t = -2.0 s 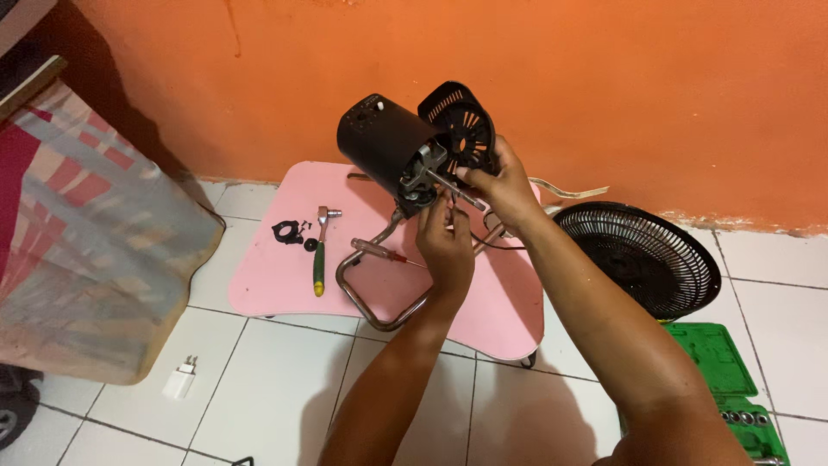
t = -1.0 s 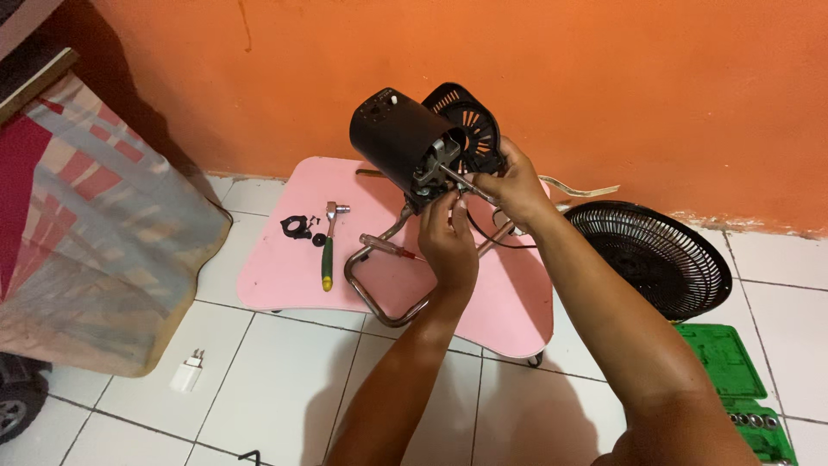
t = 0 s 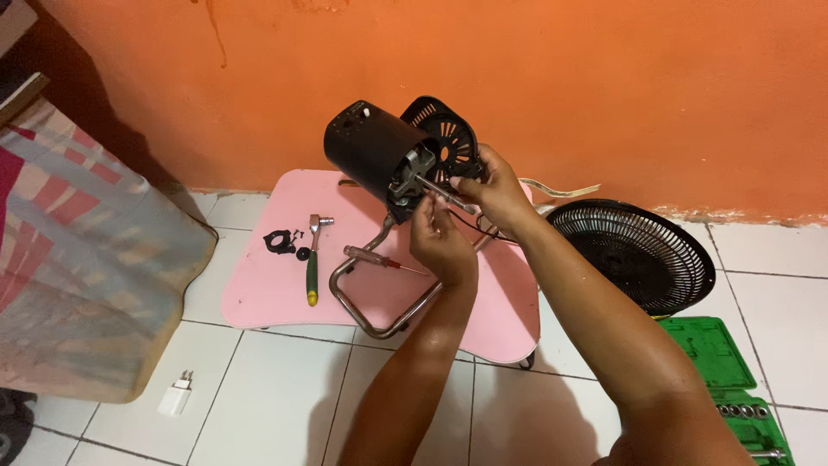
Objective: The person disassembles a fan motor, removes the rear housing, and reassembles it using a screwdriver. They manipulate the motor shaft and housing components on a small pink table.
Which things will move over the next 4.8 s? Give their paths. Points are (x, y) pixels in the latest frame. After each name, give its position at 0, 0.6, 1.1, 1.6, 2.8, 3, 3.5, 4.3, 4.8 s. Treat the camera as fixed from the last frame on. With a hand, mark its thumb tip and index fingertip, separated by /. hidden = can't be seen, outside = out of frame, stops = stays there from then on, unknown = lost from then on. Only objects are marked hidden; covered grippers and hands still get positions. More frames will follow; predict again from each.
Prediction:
black vented motor cover: (446, 137) (455, 141) (452, 161) (451, 165) (449, 166) (451, 149) (451, 131) stops
left hand: (438, 201)/(433, 190) (438, 213)/(437, 208) (450, 213)/(444, 197) (436, 196)/(433, 186) (440, 195)/(440, 190) stops
right hand: (455, 181)/(458, 157) (464, 177)/(480, 142) (459, 193)/(454, 191) (452, 206)/(451, 200) (459, 197)/(452, 200) (474, 185)/(451, 174) (462, 179)/(463, 144) (465, 192)/(461, 153) (464, 192)/(460, 153)

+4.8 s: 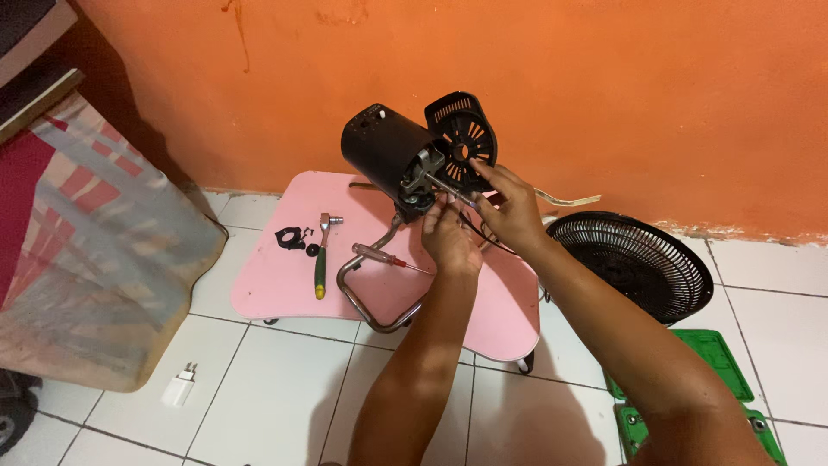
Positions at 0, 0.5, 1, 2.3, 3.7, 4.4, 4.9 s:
black vented motor cover: (464, 137) (467, 137) (466, 140) (443, 142) stops
red-handled screwdriver: (384, 256) (384, 256) (384, 256) hidden (428, 139) (438, 135) (512, 94)
right hand: (472, 195)/(470, 157) (475, 196)/(473, 157) (474, 199)/(473, 161) (332, 241)/(326, 216) (442, 158)/(422, 113) (450, 149)/(430, 102) (518, 119)/(506, 69)

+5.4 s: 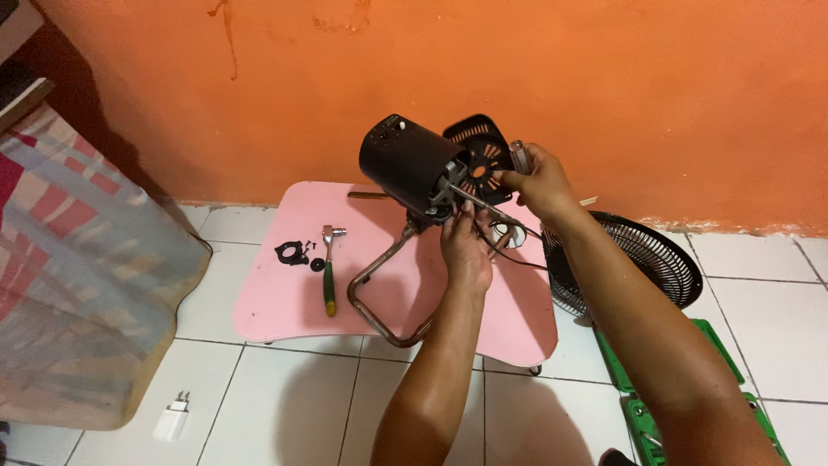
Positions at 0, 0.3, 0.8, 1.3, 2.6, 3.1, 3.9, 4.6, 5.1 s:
black vented motor cover: (481, 158) (483, 149) (480, 146) (488, 149) (482, 151) (485, 148) (478, 149) (467, 143) (467, 143)
red-handled screwdriver: (520, 159) (520, 156) (514, 159) (516, 167) (515, 170) (510, 169) (504, 172) (442, 159) hidden
black fan motor on metal stand: (411, 167) (409, 169) (405, 168) (403, 170) (403, 167) (406, 165) (408, 167) (402, 164) (400, 154)
right hand: (497, 174)/(504, 163) (499, 166)/(510, 148) (498, 168)/(513, 148) (501, 172)/(520, 155) (491, 182)/(516, 160) (487, 185)/(514, 159) (483, 188)/(510, 159) (445, 178)/(435, 134) (410, 211)/(381, 199)

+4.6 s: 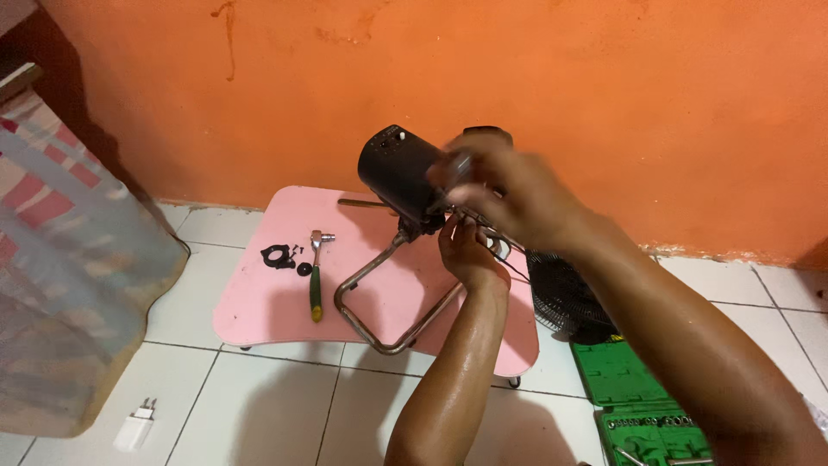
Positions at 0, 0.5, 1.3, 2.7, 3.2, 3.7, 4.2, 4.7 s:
black fan motor on metal stand: (401, 177) (401, 168) (402, 168) (400, 160) (400, 154) (406, 155) (429, 152) (416, 186)
left hand: (468, 221)/(456, 214) (452, 222)/(461, 204) (445, 227)/(458, 206) (467, 219)/(470, 210) (473, 218)/(476, 210) (469, 217)/(472, 207) (473, 223)/(475, 216) (486, 222)/(493, 217)
right hand: (455, 193)/(447, 150) (414, 224)/(386, 210) (419, 228)/(388, 214) (414, 224)/(415, 220) (414, 224)/(419, 221) (400, 231)/(392, 220) (406, 211)/(410, 209) (422, 218)/(408, 199)

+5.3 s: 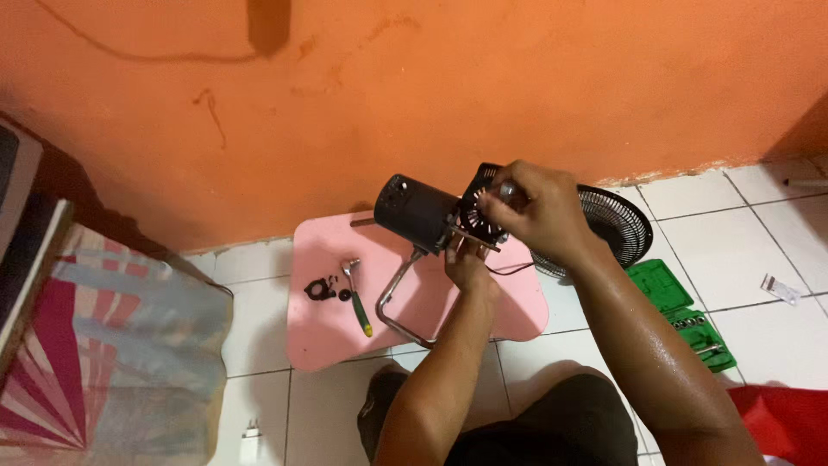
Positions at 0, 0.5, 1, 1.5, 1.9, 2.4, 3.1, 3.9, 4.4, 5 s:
black vented motor cover: (481, 201) (481, 201) (496, 211) (496, 207) (474, 212) stops
red-handled screwdriver: (506, 193) (513, 188) (523, 192) (521, 184) (529, 179) (501, 189) (474, 200) (467, 210) (466, 206) hidden
right hand: (487, 211)/(502, 198) (508, 182)/(516, 176) (512, 203)/(526, 181) (513, 198)/(515, 171) (519, 181)/(522, 162) (488, 194)/(498, 182) (456, 211)/(467, 193) (449, 219)/(462, 203) (451, 214)/(462, 199) (439, 223)/(445, 200)

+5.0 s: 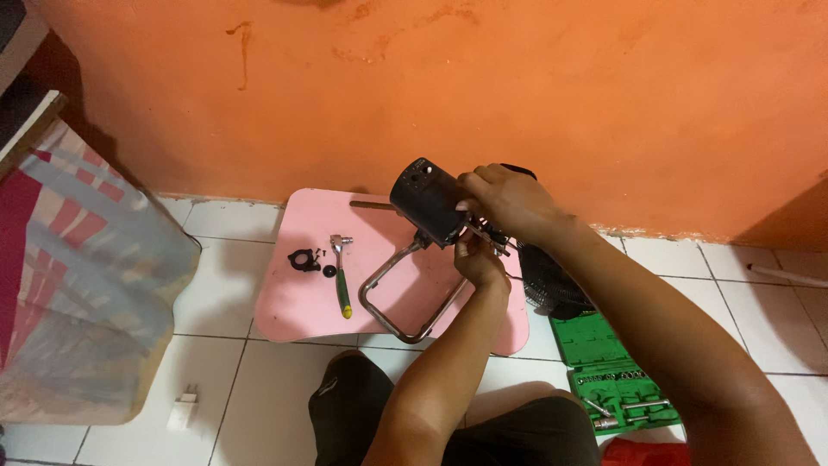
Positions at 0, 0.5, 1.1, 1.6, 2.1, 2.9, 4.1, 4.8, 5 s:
right hand: (461, 209)/(470, 188) (473, 217)/(485, 201) (466, 218)/(469, 204) (469, 219)/(477, 203) (470, 215)/(472, 199) (470, 217)/(470, 192) (467, 219)/(478, 197) (469, 217)/(475, 199) (478, 212)/(474, 193)

